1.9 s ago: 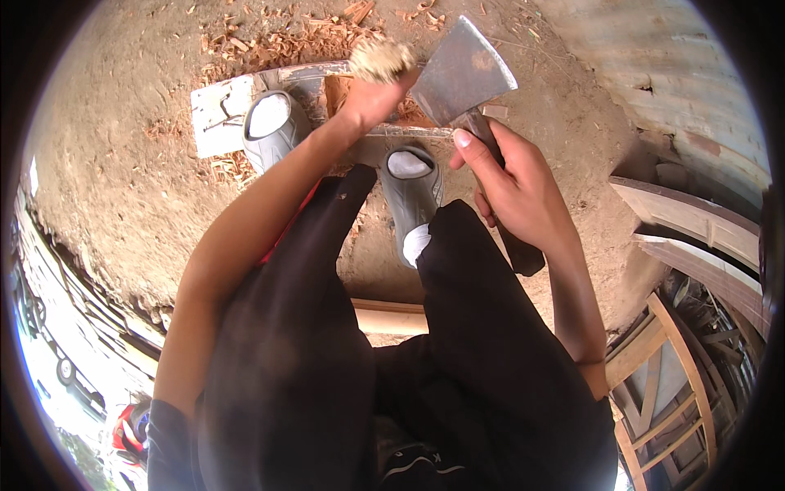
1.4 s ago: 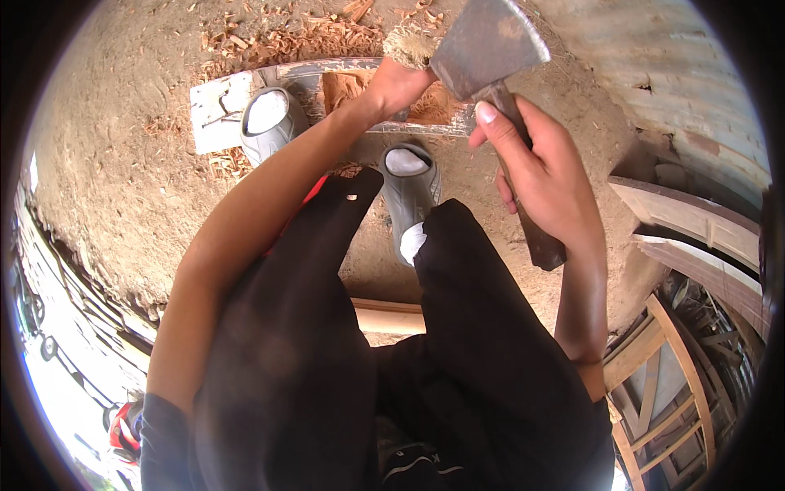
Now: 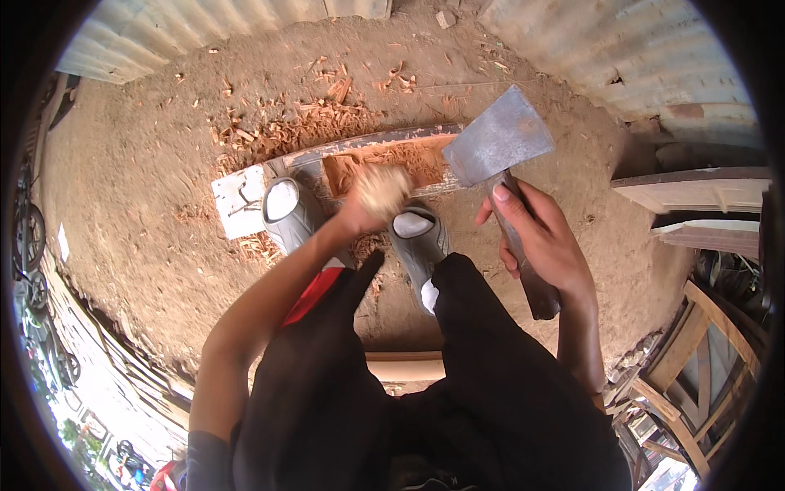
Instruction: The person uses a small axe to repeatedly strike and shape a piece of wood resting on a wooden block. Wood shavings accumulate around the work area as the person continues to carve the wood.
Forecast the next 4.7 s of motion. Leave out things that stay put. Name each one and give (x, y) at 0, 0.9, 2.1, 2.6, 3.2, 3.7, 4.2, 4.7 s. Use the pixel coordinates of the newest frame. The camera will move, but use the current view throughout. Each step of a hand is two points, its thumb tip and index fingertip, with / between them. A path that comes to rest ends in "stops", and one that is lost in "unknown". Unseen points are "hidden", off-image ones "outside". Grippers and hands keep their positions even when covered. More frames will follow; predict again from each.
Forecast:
small axe with wooden handle: (494, 152) (425, 129) (366, 124) (355, 99) (372, 115) (364, 142) (378, 128) (404, 175)
chisel with frayed wooden handle: (384, 189) (351, 139) (354, 122) (359, 121) (361, 135) (350, 156) (359, 161) (352, 198)
left hand: (419, 194)/(411, 183) (386, 142)/(382, 139) (396, 126)/(392, 103) (394, 127)/(392, 104) (390, 139)/(389, 124) (394, 158)/(389, 139) (395, 167)/(392, 147) (386, 200)/(386, 187)
right hand: (501, 189)/(491, 216) (440, 173)/(447, 200) (383, 166)/(399, 176) (367, 124)/(397, 144) (379, 153)/(394, 159) (384, 176)/(411, 175) (383, 182)/(402, 182) (410, 216)/(423, 232)

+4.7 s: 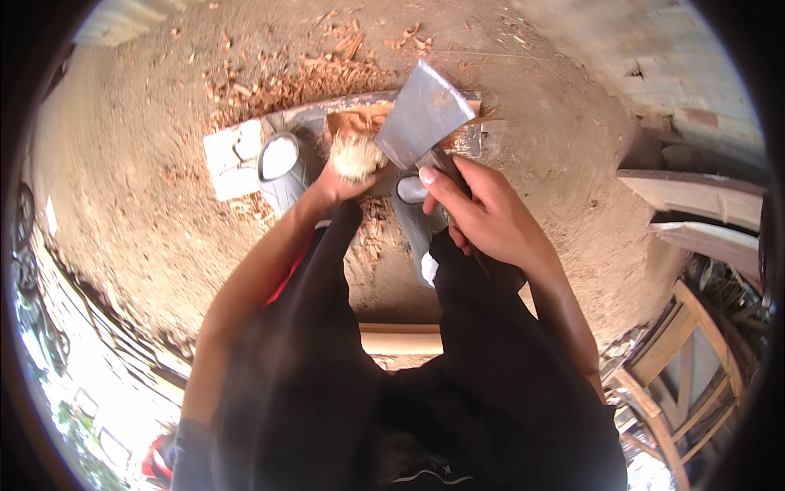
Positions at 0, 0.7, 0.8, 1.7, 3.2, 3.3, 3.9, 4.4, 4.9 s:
small axe with wooden handle: (422, 133) (473, 153) (473, 154) (408, 44) (432, 140) (436, 142) (467, 119) (420, 89) (474, 120)
chisel with frayed wooden handle: (356, 157) (342, 104) (349, 105) (366, 84) (374, 152) (376, 153) (382, 85) (384, 91) (410, 182)
left hand: (393, 161)/(393, 147) (390, 102)/(380, 114) (396, 104)/(386, 117) (408, 92)/(407, 83) (412, 165)/(418, 137) (412, 166)/(418, 140) (420, 100)/(417, 105) (438, 105)/(443, 88) (423, 193)/(431, 176)
right hand: (427, 177)/(438, 197) (477, 192)/(478, 210) (477, 193)/(479, 212) (430, 90)/(456, 103) (441, 191)/(468, 201) (444, 190)/(472, 204) (474, 166)/(485, 188) (432, 132)/(448, 128) (480, 160)/(492, 186)

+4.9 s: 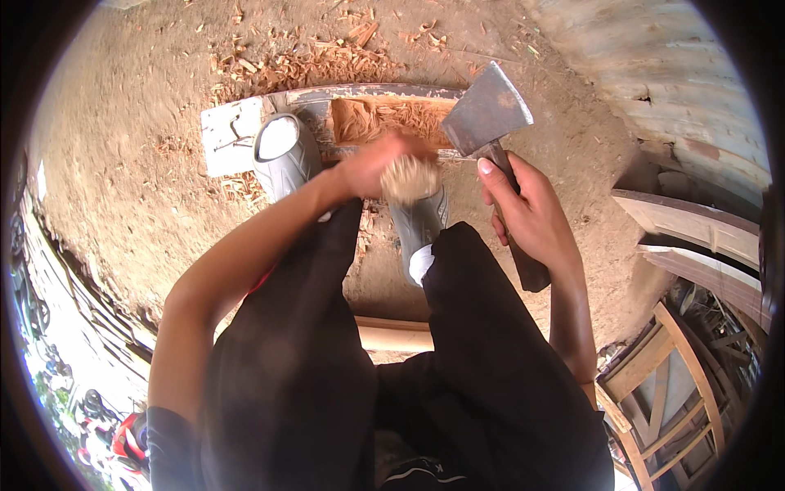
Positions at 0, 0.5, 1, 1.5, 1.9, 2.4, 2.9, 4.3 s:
small axe with wooden handle: (485, 124) (459, 123) (432, 20) (425, 28) (407, 46) (431, 85) (412, 82) (422, 56)
chisel with frayed wooden handle: (410, 178) (337, 86) (364, 75) (384, 74) (371, 126) (333, 68) (347, 64) (366, 87)
left hand: (421, 191)/(431, 175) (384, 92)/(384, 98) (398, 91)/(393, 78) (412, 88)/(423, 65) (394, 144)/(392, 133) (380, 83)/(376, 86) (379, 73)/(380, 85) (393, 100)/(397, 79)
right hand: (486, 165)/(493, 191) (464, 165)/(478, 191) (437, 61)/(441, 89) (411, 77)/(422, 90) (413, 91)/(433, 126) (436, 131)/(453, 158) (419, 122)/(443, 157) (399, 114)/(418, 123)

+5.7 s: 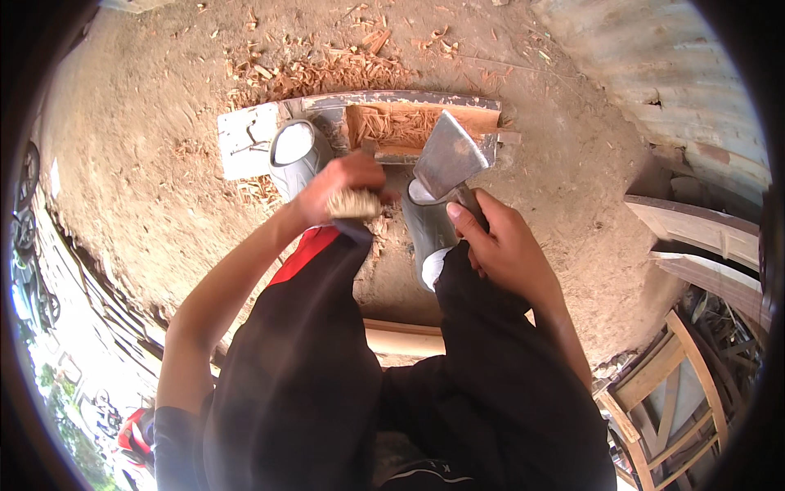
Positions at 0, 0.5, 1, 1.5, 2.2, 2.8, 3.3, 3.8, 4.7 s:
small axe with wooden handle: (451, 168) (467, 148) (446, 23) (407, 55) (387, 105) (444, 121) (439, 88) (438, 95) (430, 131)
chisel with frayed wooden handle: (355, 203) (340, 94) (371, 72) (370, 87) (357, 116) (363, 86) (376, 92) (364, 89) (390, 98)
left hand: (388, 194)/(378, 190) (394, 92)/(383, 117) (407, 97)/(406, 94) (410, 96)/(410, 80) (411, 123)/(410, 103) (401, 93)/(402, 93) (416, 101)/(409, 88) (401, 97)/(400, 91) (423, 116)/(427, 102)
right hand: (457, 207)/(471, 226) (472, 186)/(487, 214) (460, 72)/(459, 97) (419, 105)/(437, 116) (412, 158)/(429, 151) (455, 180)/(470, 196) (428, 148)/(439, 154) (445, 146)/(453, 161) (439, 174)/(463, 186)

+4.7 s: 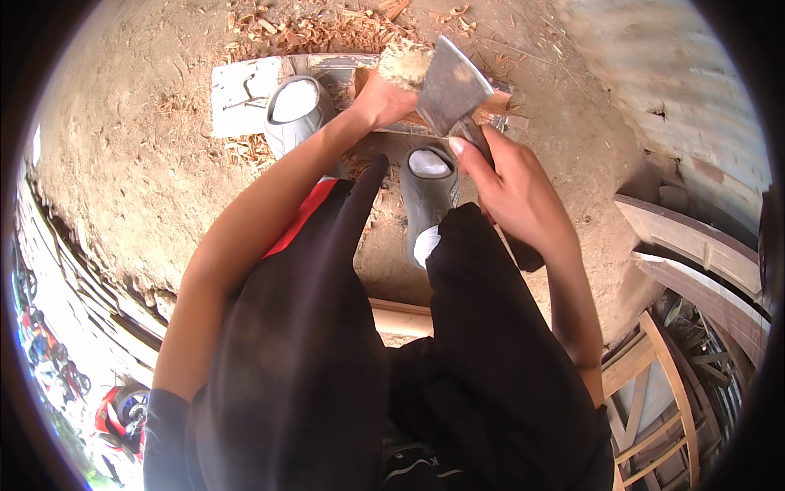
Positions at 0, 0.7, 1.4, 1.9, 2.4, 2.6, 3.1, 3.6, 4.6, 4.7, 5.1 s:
small axe with wooden handle: (454, 101) (514, 126) (507, 135) (497, 166) (495, 157) (487, 157) (479, 152) (478, 157) (417, 48) (424, 44) (443, 49)
chisel with frayed wooden handle: (405, 65) (389, 67) (377, 86) (370, 113) (331, 58) (341, 48) (358, 49) (355, 51) (356, 71) (358, 70) (355, 41)
left hand: (438, 87)/(443, 74) (422, 62)/(423, 64) (381, 71)/(410, 76) (399, 129)/(400, 124) (380, 64)/(363, 57) (384, 48)/(375, 68) (400, 57)/(389, 66) (397, 54)/(388, 62) (405, 82)/(404, 66) (401, 84)/(402, 69) (388, 55)/(392, 59)
right hand: (460, 145)/(479, 161) (514, 173)/(509, 194) (509, 180)/(509, 201) (501, 209)/(507, 226) (499, 199)/(506, 217) (493, 197)/(502, 217) (487, 187)/(494, 212) (485, 192)/(492, 218) (432, 100)/(448, 102) (439, 98)/(454, 106) (452, 106)/(469, 115)

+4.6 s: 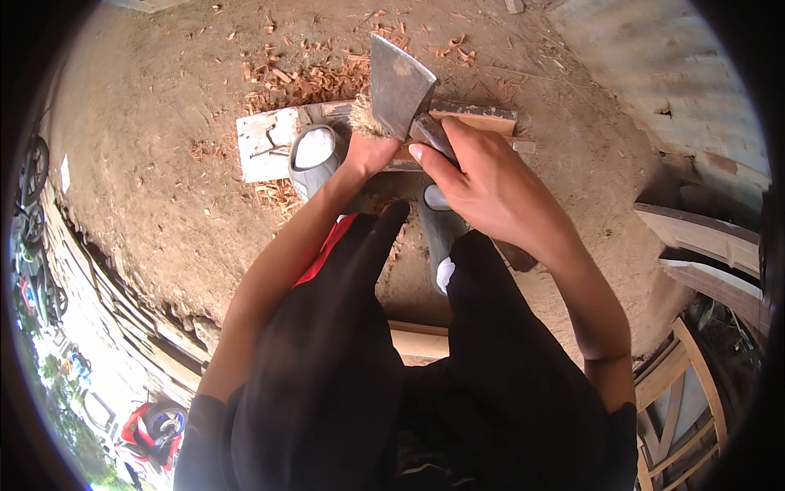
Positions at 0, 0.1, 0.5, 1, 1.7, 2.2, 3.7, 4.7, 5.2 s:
small axe with wooden handle: (406, 101) (410, 98) (424, 103) (430, 64) (393, 90) (425, 81) (417, 67) (422, 65) (439, 118)
chisel with frayed wooden handle: (365, 117) (367, 115) (360, 88) (366, 85) (367, 108) (356, 93) (361, 88) (375, 104) (355, 153)
left hand: (411, 123)/(409, 107) (408, 125)/(408, 110) (392, 99)/(397, 102) (403, 96)/(402, 86) (417, 111)/(416, 91) (389, 100)/(390, 92) (398, 96)/(397, 82) (412, 108)/(412, 93) (398, 146)/(386, 143)
right hand: (423, 149)/(442, 146) (428, 148)/(446, 150) (436, 158)/(457, 160) (436, 137)/(449, 139) (406, 140)/(428, 140) (435, 146)/(454, 154) (429, 127)/(454, 132) (416, 131)/(443, 131) (450, 166)/(467, 166)

